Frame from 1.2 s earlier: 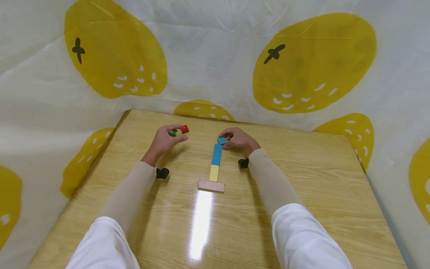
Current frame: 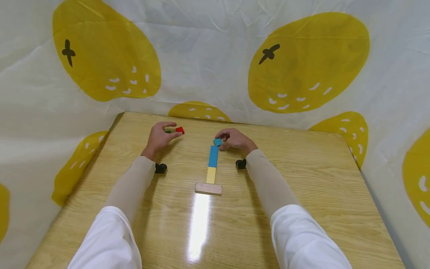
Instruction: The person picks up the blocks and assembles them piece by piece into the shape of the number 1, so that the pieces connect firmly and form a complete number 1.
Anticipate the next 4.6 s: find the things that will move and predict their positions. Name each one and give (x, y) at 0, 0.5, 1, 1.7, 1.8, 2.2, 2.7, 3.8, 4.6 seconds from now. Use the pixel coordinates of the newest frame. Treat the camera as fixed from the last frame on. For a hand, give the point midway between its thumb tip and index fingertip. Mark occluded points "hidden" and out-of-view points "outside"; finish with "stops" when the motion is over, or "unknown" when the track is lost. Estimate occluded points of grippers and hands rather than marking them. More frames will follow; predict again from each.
small red block: (180, 130) (180, 130) (180, 131) (180, 131) (181, 131) (185, 131) (190, 133) (204, 138) (208, 140)
left hand: (182, 129) (183, 130) (184, 131) (184, 132) (184, 132) (188, 132) (194, 134) (208, 140) (212, 141)

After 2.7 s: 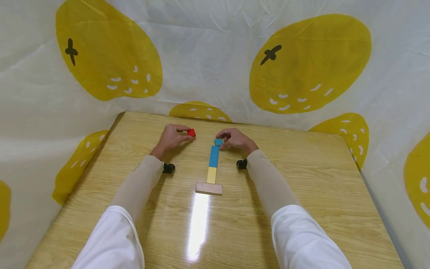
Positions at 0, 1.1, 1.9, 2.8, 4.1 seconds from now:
small red block: (191, 133) (205, 138) (209, 140) stops
left hand: (195, 134) (209, 140) (213, 141) stops

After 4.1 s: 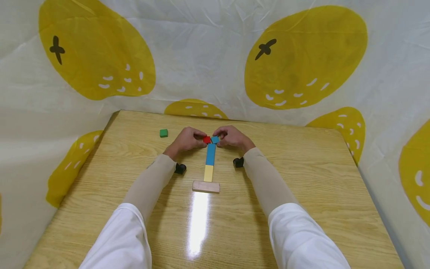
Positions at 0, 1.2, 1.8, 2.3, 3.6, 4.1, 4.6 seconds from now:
left hand: (211, 141) (212, 141) (208, 139) (199, 137) (180, 132) (175, 131) (170, 131)

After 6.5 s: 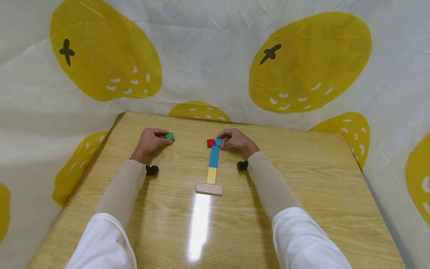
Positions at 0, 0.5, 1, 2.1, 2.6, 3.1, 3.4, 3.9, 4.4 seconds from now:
small green block: (170, 137) (176, 138) (184, 140) (196, 144) (198, 144) (201, 144) stops
left hand: (174, 137) (180, 139) (188, 141) (201, 145) (203, 145) (205, 146) stops

